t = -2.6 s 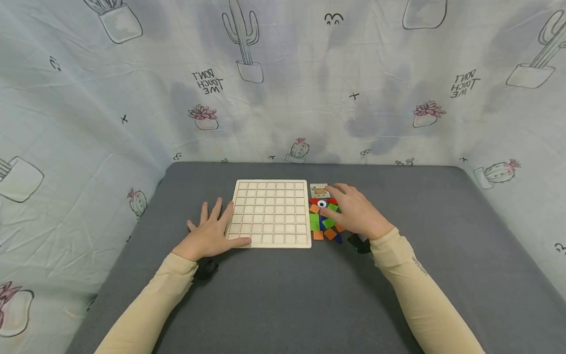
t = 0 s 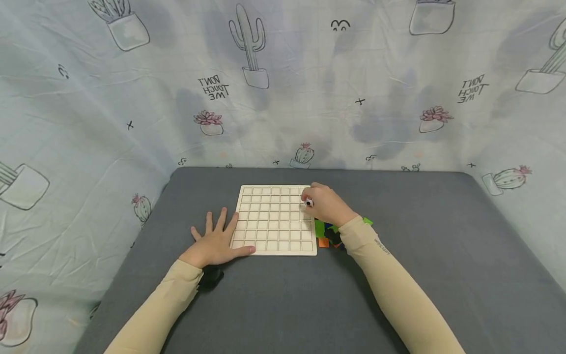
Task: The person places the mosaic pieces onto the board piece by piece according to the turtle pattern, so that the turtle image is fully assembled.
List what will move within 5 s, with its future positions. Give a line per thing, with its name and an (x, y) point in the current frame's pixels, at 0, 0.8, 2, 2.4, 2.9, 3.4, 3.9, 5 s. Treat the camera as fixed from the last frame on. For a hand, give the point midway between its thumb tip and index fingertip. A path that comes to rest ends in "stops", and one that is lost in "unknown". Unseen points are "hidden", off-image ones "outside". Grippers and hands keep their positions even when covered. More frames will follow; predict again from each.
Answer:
white eye tile: (309, 204) (259, 196) (245, 199) stops
right hand: (302, 206) (252, 197) (239, 199) (239, 198) (250, 195) (269, 199) (298, 202) (321, 201)

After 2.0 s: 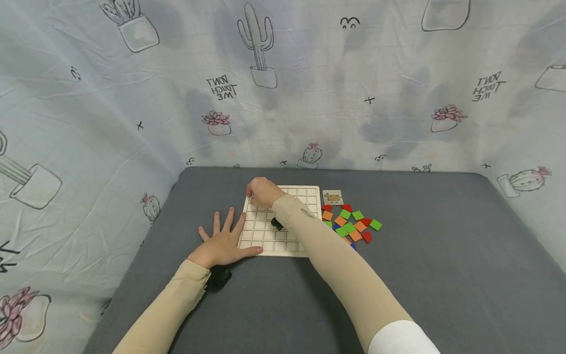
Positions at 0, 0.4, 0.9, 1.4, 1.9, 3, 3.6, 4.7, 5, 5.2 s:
right hand: (246, 200) (246, 199) (258, 196) (277, 199) (306, 202) (329, 202) (325, 210) (328, 215) stops

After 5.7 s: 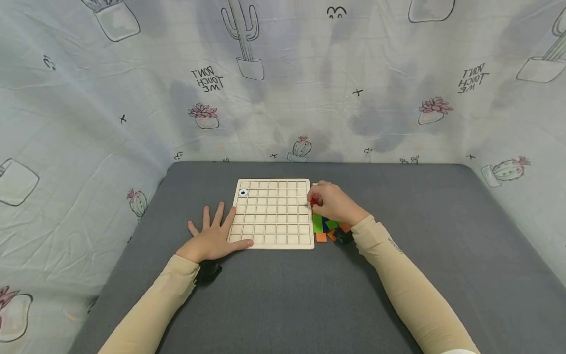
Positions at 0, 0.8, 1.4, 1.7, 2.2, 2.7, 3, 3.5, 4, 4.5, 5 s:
red quarter-circle tile: (314, 201) (274, 196) (252, 192) stops
right hand: (309, 206) (267, 201) (245, 196) (244, 195) (245, 195) (246, 195) (246, 195) (251, 190) (271, 196) (293, 204) (316, 209)

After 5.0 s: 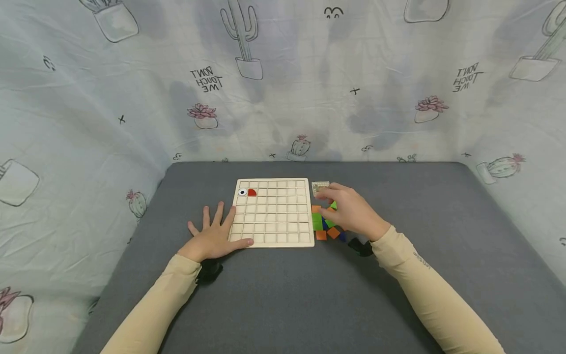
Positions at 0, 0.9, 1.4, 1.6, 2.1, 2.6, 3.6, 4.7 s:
green square tile: (333, 206) (333, 206) (336, 204) (335, 204) (336, 205) (338, 206) (339, 204) (282, 199)
right hand: (315, 207) (331, 202) (330, 205) (330, 207) (329, 209) (331, 212) (333, 211) (276, 203)

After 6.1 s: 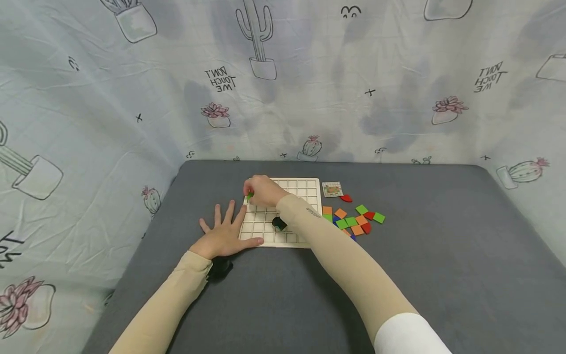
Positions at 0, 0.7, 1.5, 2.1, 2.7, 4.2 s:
right hand: (244, 200) (245, 201) (254, 196) (283, 197) (312, 205) (324, 217)

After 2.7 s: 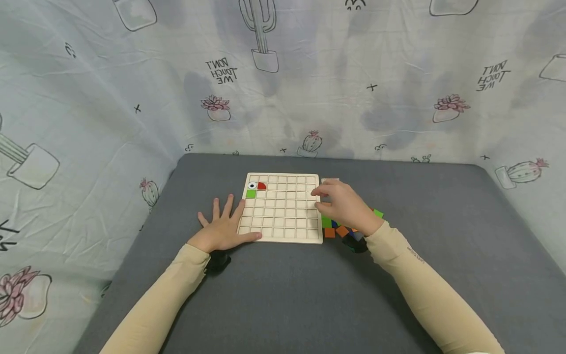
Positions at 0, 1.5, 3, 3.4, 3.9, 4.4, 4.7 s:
green square tile: (326, 217) (326, 217) (330, 212) (328, 210) (320, 207) (285, 193) (273, 188)
right hand: (312, 201) (323, 214) (326, 216) (324, 214) (315, 210) (280, 196) (266, 190)

